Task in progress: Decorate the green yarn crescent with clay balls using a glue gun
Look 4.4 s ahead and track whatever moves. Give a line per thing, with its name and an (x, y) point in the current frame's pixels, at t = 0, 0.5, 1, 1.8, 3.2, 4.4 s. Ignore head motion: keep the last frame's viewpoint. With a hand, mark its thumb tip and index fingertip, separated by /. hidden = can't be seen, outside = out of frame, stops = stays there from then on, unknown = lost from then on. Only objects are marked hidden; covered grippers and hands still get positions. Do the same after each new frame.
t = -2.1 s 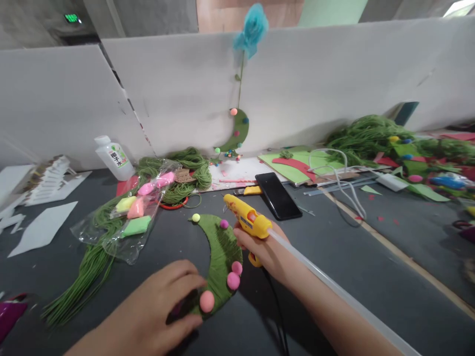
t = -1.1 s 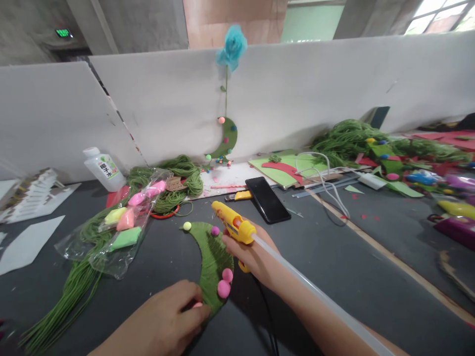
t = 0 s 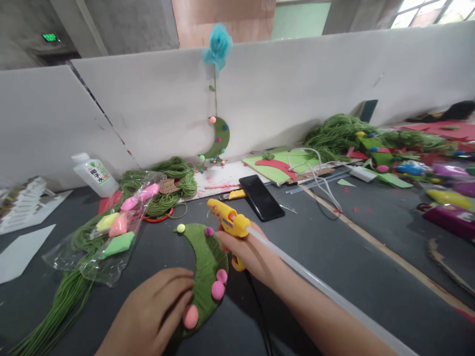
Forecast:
yellow hot glue gun: (231, 221) (234, 220) (251, 207) (249, 207) (226, 227) (233, 223)
green yarn crescent with clay balls: (208, 265) (208, 271) (189, 250) (186, 212) (194, 271) (191, 254)
left hand: (186, 295)/(197, 287) (188, 245)/(191, 245) (184, 225)/(187, 223) (164, 192)/(164, 188) (181, 283)/(193, 275) (160, 271)/(166, 270)
right hand: (219, 233)/(221, 236) (220, 228)/(221, 229) (234, 215)/(233, 215) (228, 221)/(232, 215) (212, 242)/(209, 240) (214, 237)/(215, 233)

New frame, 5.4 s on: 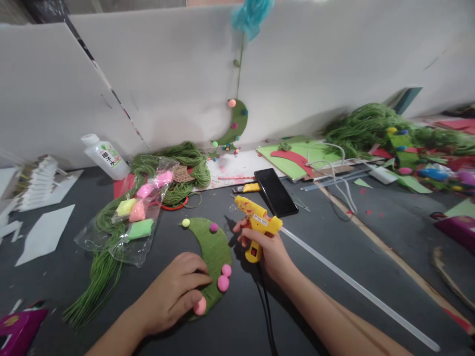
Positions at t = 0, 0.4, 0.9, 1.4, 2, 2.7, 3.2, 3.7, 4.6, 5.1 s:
left hand: (202, 295)/(217, 285) (193, 292)/(211, 281) (189, 294)/(209, 277) (186, 327)/(211, 286) outside/(192, 318) (170, 335)/(189, 309) (189, 343)/(209, 278) (194, 335)/(212, 269) outside/(224, 292) outside/(227, 294)

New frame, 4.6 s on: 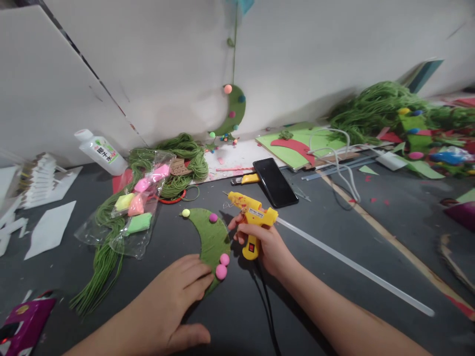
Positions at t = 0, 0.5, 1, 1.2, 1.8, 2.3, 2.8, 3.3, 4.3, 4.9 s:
yellow hot glue gun: (253, 211) (255, 212) (254, 214) (255, 214) (254, 213) (255, 214) (253, 220) (268, 218) (250, 210) (249, 207)
left hand: (214, 351)/(221, 282) outside/(224, 283) (222, 350)/(223, 290) (228, 351)/(225, 289) (190, 293)/(206, 268) (193, 269)/(201, 261) (198, 235)/(201, 236) (206, 233)/(197, 241) unknown
right hand: (239, 227)/(239, 223) (240, 227)/(239, 224) (241, 226)/(240, 222) (240, 227)/(239, 223) (240, 227)/(238, 223) (241, 225)/(240, 222) (237, 232)/(236, 228) (242, 230)/(242, 224) (230, 220)/(232, 217) (233, 214)/(234, 211)

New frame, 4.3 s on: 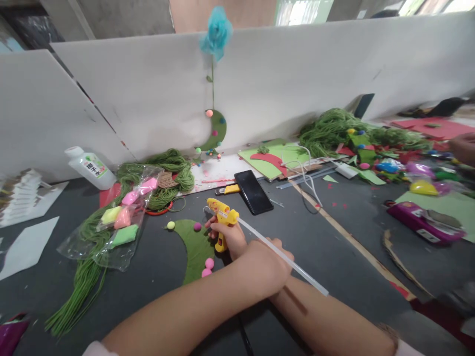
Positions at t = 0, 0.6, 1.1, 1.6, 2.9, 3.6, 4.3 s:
yellow hot glue gun: (223, 214) (222, 211) (221, 207) (200, 224) (200, 213) stops
yellow clay ball: hidden hidden (192, 297) (139, 273) (133, 231) (151, 206) (144, 200)
right hand: (210, 225)/(212, 223) (212, 219)/(214, 217) (217, 210)/(219, 213) (202, 232)/(203, 230) (159, 239)/(155, 234) (166, 220)/(163, 217) (199, 193)/(196, 197)

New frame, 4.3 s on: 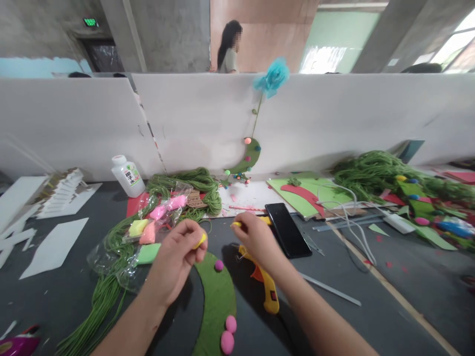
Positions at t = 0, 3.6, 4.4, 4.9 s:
yellow clay ball: (201, 239) hidden hidden (212, 265)
small torn piece of yellow clay: (237, 224) (225, 252) stops
left hand: (203, 230)/(200, 234) (201, 234)/(218, 221) (205, 267)/(164, 238) (214, 247)/(224, 240)
right hand: (235, 227)/(233, 231) (173, 312)/(177, 244) (174, 307)/(174, 242) (210, 252)/(212, 221)

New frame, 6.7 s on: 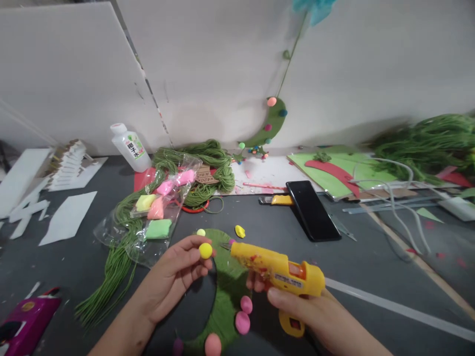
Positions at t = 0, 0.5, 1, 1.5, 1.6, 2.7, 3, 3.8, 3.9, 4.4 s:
yellow hot glue gun: (278, 272) (277, 277) (276, 279) (276, 281) (275, 281) (279, 284) (277, 283) (282, 277) (283, 274) (278, 280)
right hand: (265, 289)/(256, 288) (257, 287)/(258, 303) (252, 289)/(255, 302) (258, 291)/(251, 300) (256, 289)/(248, 293) (255, 290)/(242, 279) (254, 290)/(240, 276) (255, 283)/(247, 278) (256, 283)/(249, 277) (253, 291)/(247, 274)

